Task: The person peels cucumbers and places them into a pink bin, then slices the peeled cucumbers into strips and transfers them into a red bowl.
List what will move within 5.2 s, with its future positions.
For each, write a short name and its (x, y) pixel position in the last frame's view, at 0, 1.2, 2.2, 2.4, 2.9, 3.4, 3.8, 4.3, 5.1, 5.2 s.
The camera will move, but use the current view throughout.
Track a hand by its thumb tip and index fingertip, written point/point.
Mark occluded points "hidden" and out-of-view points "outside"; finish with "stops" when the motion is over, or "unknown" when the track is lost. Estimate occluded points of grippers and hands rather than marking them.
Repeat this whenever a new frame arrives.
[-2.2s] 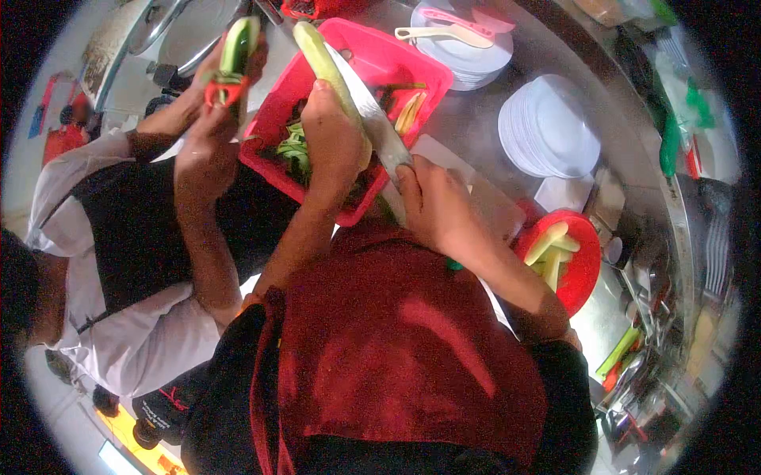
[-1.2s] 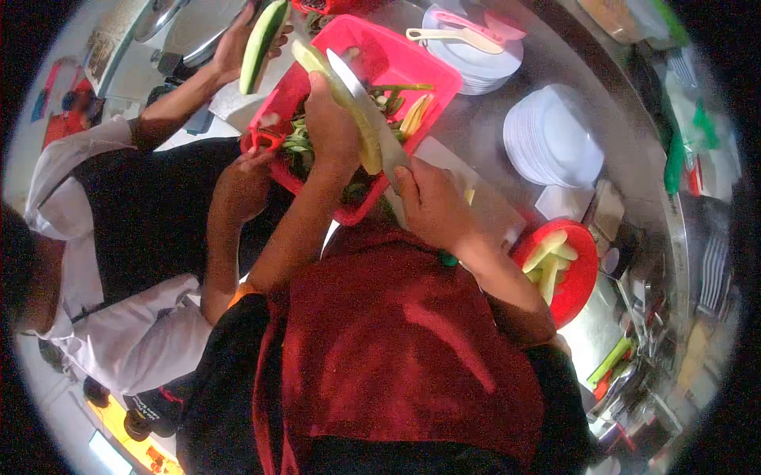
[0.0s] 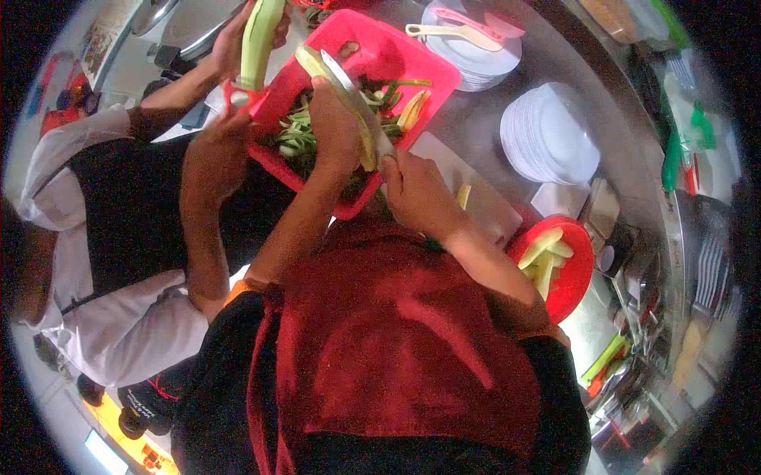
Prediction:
green-handled kitchen knife: (373, 131) (380, 135) (367, 136) (363, 134) (386, 143) (396, 168) (384, 169) (381, 162) (388, 146) (387, 148)
peeled cucumber half: (342, 101) (350, 107) (339, 113) (334, 110) (322, 101) (329, 100) (325, 104) (328, 108) (347, 106) (349, 106)
left hand: (316, 77)/(353, 83) (322, 77)/(354, 85) (312, 83)/(342, 89) (309, 82)/(338, 87) (290, 77)/(326, 79) (297, 75)/(332, 75) (298, 86)/(336, 81) (297, 82)/(336, 76) (328, 77)/(357, 77) (332, 79)/(359, 79)
right hand: (388, 156)/(396, 164) (380, 151)/(389, 157) (376, 144)/(379, 167) (366, 146)/(369, 165) (414, 181)/(420, 177) (427, 209)/(430, 192) (409, 204)/(410, 188) (407, 190)/(410, 175) (410, 172)/(415, 163) (407, 173)/(411, 162)

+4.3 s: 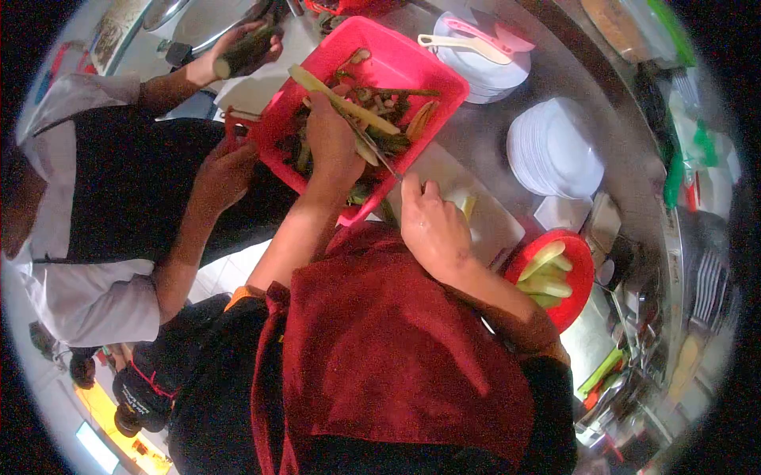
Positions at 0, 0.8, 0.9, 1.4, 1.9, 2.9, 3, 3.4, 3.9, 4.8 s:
green-handled kitchen knife: (391, 170) (398, 154) (397, 155) (395, 145) (390, 156) (385, 133) (385, 134) (387, 133) (412, 100) (420, 120)
peeled cucumber half: (341, 113) (359, 112) (362, 112) (368, 117) (366, 138) (363, 139) (359, 144) (359, 150) (355, 149) (389, 129)
left hand: (311, 85)/(350, 81) (342, 82)/(370, 84) (346, 85)/(373, 86) (357, 97)/(373, 94) (329, 80)/(351, 83) (356, 99)/(354, 96) (362, 108)/(356, 99) (368, 113)/(365, 104) (346, 100)/(366, 114) (372, 73)/(377, 64)
right hand: (415, 198)/(419, 183) (419, 181)/(424, 172) (416, 182)/(420, 171) (415, 176)/(418, 161) (410, 182)/(414, 167) (402, 162)/(405, 142) (400, 160)/(403, 143) (404, 160)/(408, 152) (398, 117)/(403, 101) (399, 158)/(417, 126)

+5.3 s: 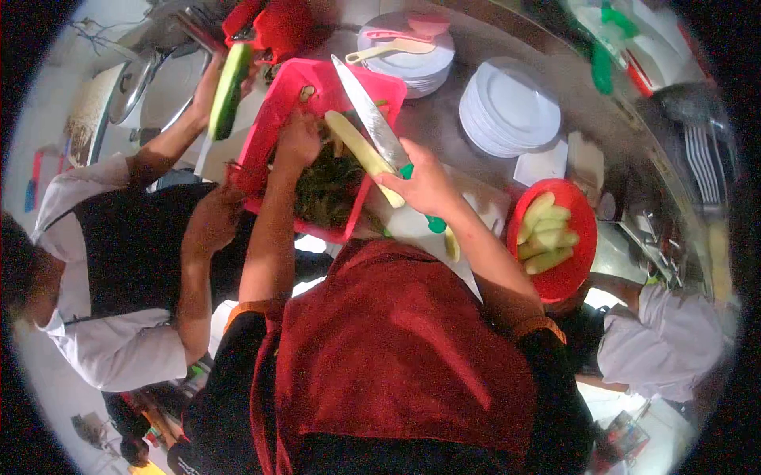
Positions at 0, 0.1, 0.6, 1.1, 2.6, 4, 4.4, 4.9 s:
green-handled kitchen knife: (385, 140) (403, 143) (466, 201) (575, 250) (498, 228) (386, 127) (380, 136) (366, 166)
peeled cucumber half: (365, 157) (379, 157) (439, 215) (559, 239) hidden hidden hidden hidden
peeled cucumber half: (451, 241) (451, 241) (451, 241) (451, 241) (450, 219) (325, 154) (326, 150) (306, 145)
left hand: (307, 115)/(304, 113) (315, 128)/(309, 124) (339, 93)/(351, 105) (334, 123)/(338, 119) (459, 206)/(444, 197) (317, 130)/(338, 132) (316, 127)/(336, 136) (288, 116)/(311, 122)
right hand: (381, 173)/(390, 141) (394, 176)/(406, 142) (462, 241)/(468, 213) (564, 245)/(567, 240) (491, 248)/(497, 239) (409, 135)/(422, 143) (402, 146)/(417, 154) (386, 172)/(402, 180)

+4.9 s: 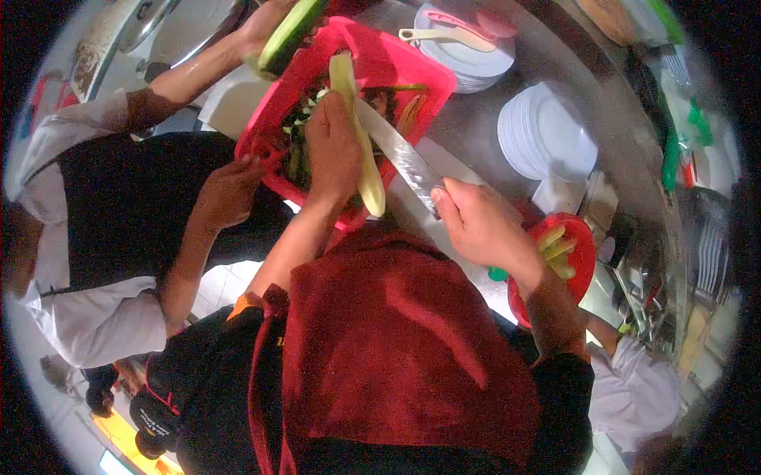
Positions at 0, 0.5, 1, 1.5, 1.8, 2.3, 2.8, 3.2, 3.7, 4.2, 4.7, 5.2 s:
green-handled kitchen knife: (414, 172) (412, 159) (405, 168) (395, 171) (384, 163) (388, 167) (422, 123) (391, 83) (409, 107) (410, 118) (402, 140) (390, 167)
peeled cucumber half: (358, 135) (356, 118) (357, 109) (346, 109) (337, 106) (341, 118) (352, 126) (371, 161) (365, 152) (355, 150) (345, 145) (331, 135)
left hand: (337, 89)/(360, 102) (339, 97)/(368, 127) (344, 83)/(370, 96) (327, 89)/(355, 103) (313, 90)/(345, 93) (314, 96)/(346, 99) (327, 124)/(360, 101) (346, 123)/(394, 146) (348, 117)/(385, 124) (344, 118)/(375, 119) (326, 110)/(355, 121) (310, 96)/(331, 104)
right hand: (437, 187)/(448, 197) (430, 172)/(440, 186) (422, 187)/(431, 197) (409, 194)/(417, 199) (398, 178)/(405, 186) (400, 184)/(403, 196) (415, 123)/(410, 122) (376, 103)/(379, 89) (430, 129)/(439, 139) (433, 138)/(444, 150) (419, 164)/(431, 177) (413, 188)/(425, 196)

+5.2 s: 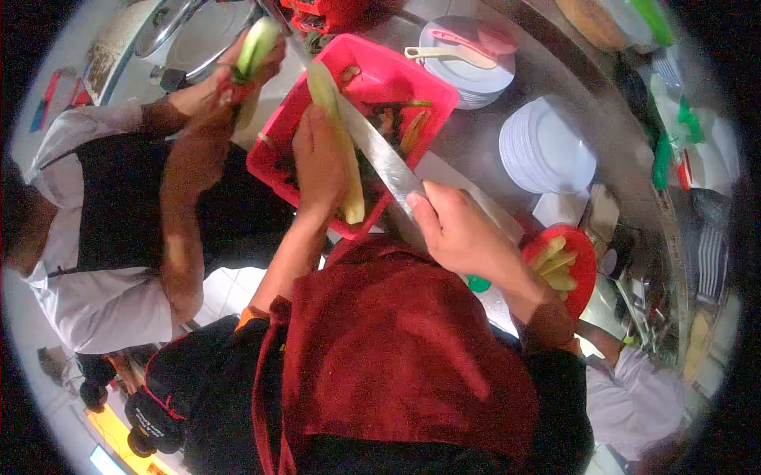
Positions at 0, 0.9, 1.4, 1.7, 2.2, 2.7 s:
green-handled kitchen knife: (394, 172) (399, 174) (385, 174) (377, 175) (402, 172) (423, 153)
peeled cucumber half: (340, 140) (340, 117) (325, 93) (319, 92) (332, 116) (363, 130)
left hand: (322, 106)/(340, 115) (325, 107)/(345, 94) (317, 85)/(325, 74) (308, 83)/(332, 75) (327, 104)/(336, 109) (364, 122)/(375, 120)
right hand: (414, 191)/(426, 200) (416, 190)/(429, 200) (403, 201)/(414, 210) (396, 198)/(400, 202) (413, 185)/(420, 209) (407, 167)/(408, 163)

